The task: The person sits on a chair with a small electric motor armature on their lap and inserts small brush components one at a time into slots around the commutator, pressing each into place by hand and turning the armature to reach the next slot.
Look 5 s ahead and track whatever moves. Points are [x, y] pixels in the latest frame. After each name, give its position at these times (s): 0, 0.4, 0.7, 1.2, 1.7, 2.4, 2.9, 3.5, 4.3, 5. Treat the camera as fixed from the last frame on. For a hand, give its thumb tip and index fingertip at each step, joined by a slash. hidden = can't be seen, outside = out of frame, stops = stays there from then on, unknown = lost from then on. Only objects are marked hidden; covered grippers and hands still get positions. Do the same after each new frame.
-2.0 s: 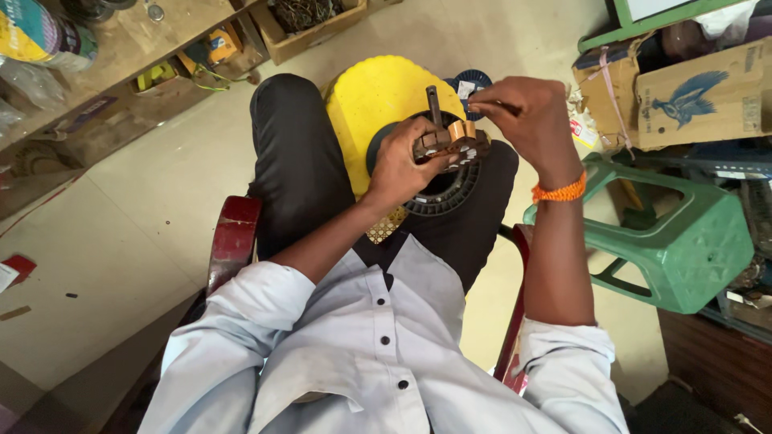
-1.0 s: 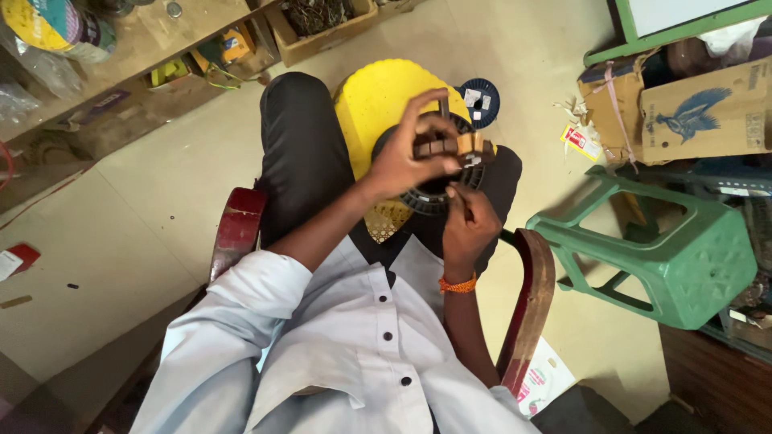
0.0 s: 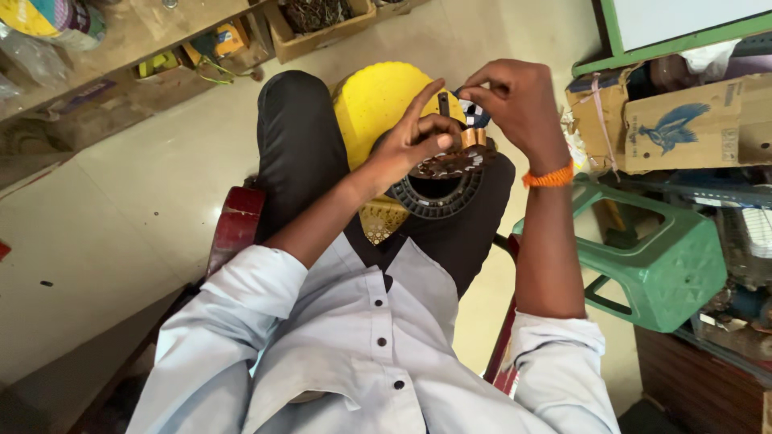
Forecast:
left hand: [449, 138]/[441, 82] [446, 140]/[459, 123] [453, 170]/[449, 135] [451, 157]/[444, 128] [451, 157]/[447, 126] [442, 125]/[448, 108] [446, 154]/[434, 133] [453, 158]/[446, 127] [455, 167]/[451, 122] [451, 151]/[440, 133]
right hand: [465, 93]/[471, 88] [470, 176]/[473, 174] [451, 207]/[448, 204] [473, 109]/[472, 103] [479, 89]/[485, 84] [486, 150]/[489, 149] [482, 175]/[485, 171] [458, 100]/[459, 94] [442, 185]/[442, 182] [472, 105]/[474, 98]

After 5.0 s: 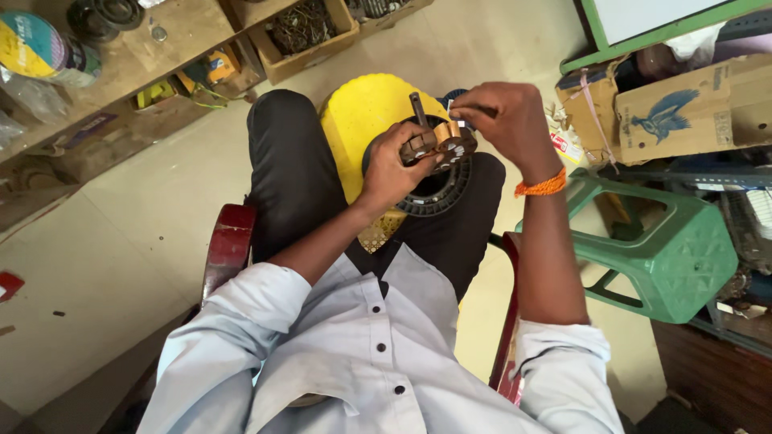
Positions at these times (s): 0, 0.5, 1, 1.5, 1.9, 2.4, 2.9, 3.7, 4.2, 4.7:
left hand: [439, 156]/[427, 139] [445, 158]/[433, 137] [456, 161]/[453, 128] [452, 155]/[427, 97] [445, 174]/[450, 131] [441, 165]/[434, 146] [445, 166]/[435, 144] [444, 159]/[446, 100] [459, 163]/[453, 118] [447, 152]/[438, 125]
right hand: [455, 108]/[456, 102] [442, 114]/[441, 110] [460, 131]/[465, 125] [457, 156]/[457, 152] [440, 188]/[441, 179] [490, 148]/[489, 141] [438, 118]/[438, 113] [461, 156]/[472, 159] [421, 189]/[422, 190] [443, 195]/[444, 198]

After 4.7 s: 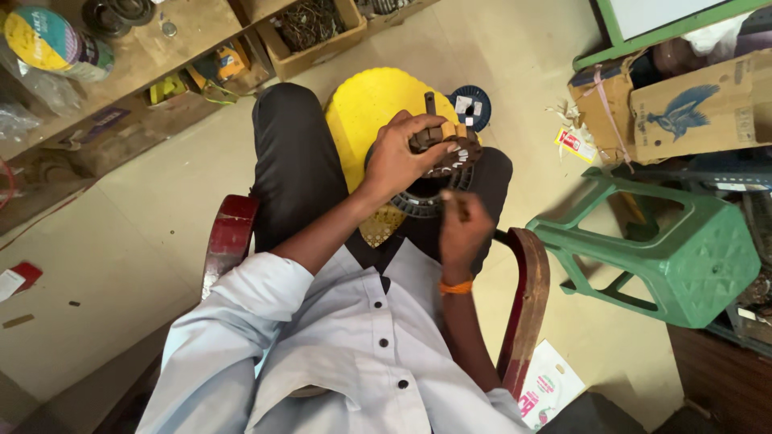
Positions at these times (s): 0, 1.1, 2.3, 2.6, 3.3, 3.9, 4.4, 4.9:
left hand: [452, 147]/[444, 120] [449, 158]/[436, 134] [457, 161]/[453, 123] [448, 152]/[439, 123] [448, 144]/[440, 81] [452, 141]/[445, 79] [453, 150]/[455, 104] [460, 161]/[451, 127]
right hand: [449, 191]/[450, 194] [462, 92]/[467, 88] [472, 190]/[468, 188] [499, 132]/[505, 134] [465, 113]/[480, 111] [462, 150]/[468, 154] [459, 183]/[460, 193] [486, 175]/[487, 175]

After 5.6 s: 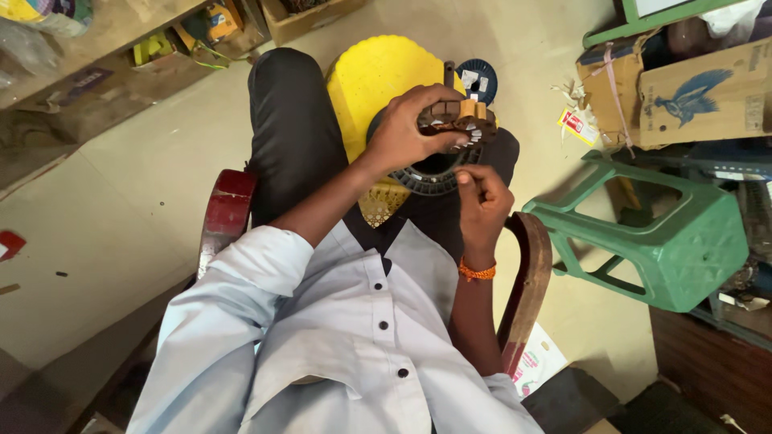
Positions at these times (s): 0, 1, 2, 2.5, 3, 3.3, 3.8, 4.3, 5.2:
dark slotted motor armature with shaft and copper coils: [457, 124] [437, 122] [437, 122] [440, 123] [436, 124] [437, 123] [455, 118] [462, 119] [467, 120]
left hand: [465, 141]/[455, 102] [432, 127]/[441, 93] [437, 117]/[438, 88] [441, 117]/[442, 87] [431, 142]/[444, 92] [437, 136]/[443, 94] [461, 133]/[461, 62] [476, 142]/[462, 51] [477, 140]/[465, 48]
right hand: [461, 172]/[459, 174] [445, 173]/[440, 172] [431, 179]/[426, 175] [444, 177]/[437, 174] [447, 178]/[439, 175] [441, 173]/[434, 169] [470, 124]/[475, 86] [481, 116]/[489, 90] [493, 91]/[498, 91]

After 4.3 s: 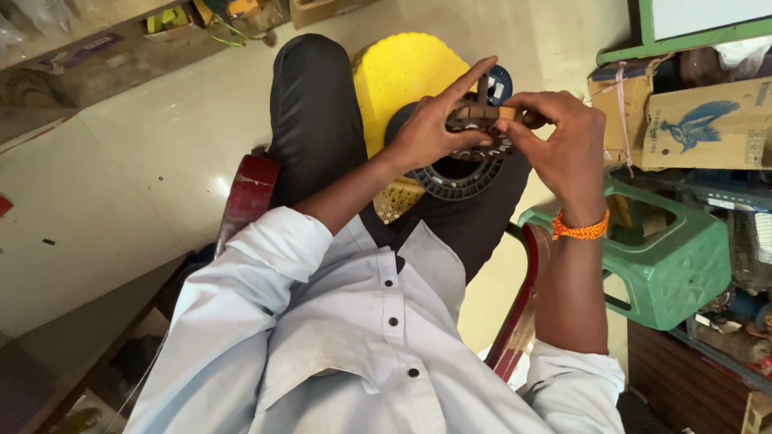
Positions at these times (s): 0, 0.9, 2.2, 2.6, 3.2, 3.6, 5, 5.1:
dark slotted motor armature with shaft and copper coils: [482, 125] [488, 126] [464, 126] [472, 128] [474, 125] stops
left hand: [493, 149]/[491, 57] [494, 147]/[494, 55] [464, 133]/[464, 97] [473, 137]/[476, 98] [476, 118]/[485, 64] [478, 136]/[488, 79] [473, 121]/[482, 52] [479, 118]/[494, 74]
right hand: [503, 125]/[514, 100] [518, 101]/[521, 102] [521, 131]/[524, 127] [495, 81]/[500, 73] [513, 130]/[519, 132] [457, 174]/[457, 173] [502, 133]/[506, 135] [493, 141]/[496, 142]

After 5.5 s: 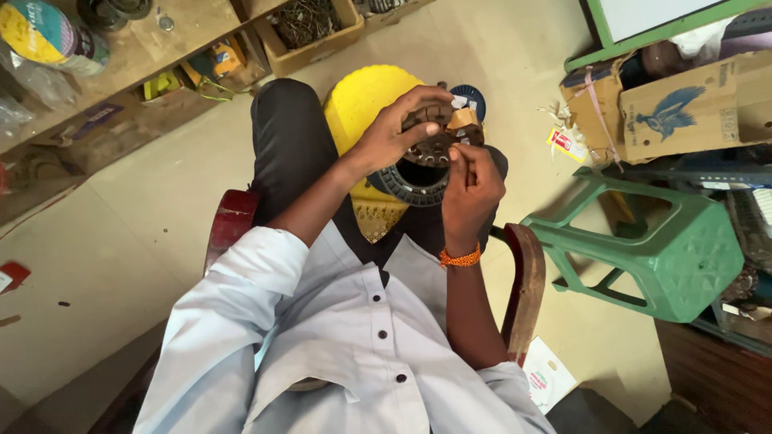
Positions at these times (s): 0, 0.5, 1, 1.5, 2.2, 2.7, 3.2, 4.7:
dark slotted motor armature with shaft and copper coils: [443, 131] [441, 134] [432, 137] [425, 137] [425, 141] [421, 134] [426, 135] [449, 138]
left hand: [446, 125]/[454, 93] [444, 126]/[450, 86] [428, 140]/[434, 85] [421, 124]/[429, 111] [418, 136]/[432, 125] [399, 126]/[432, 113] [413, 128]/[410, 72] [461, 143]/[440, 119]
right hand: [455, 147]/[457, 146] [447, 153]/[447, 155] [412, 169]/[415, 163] [401, 177]/[402, 170] [395, 176]/[397, 175] [400, 166]/[403, 166] [416, 173]/[416, 172] [491, 183]/[483, 183]

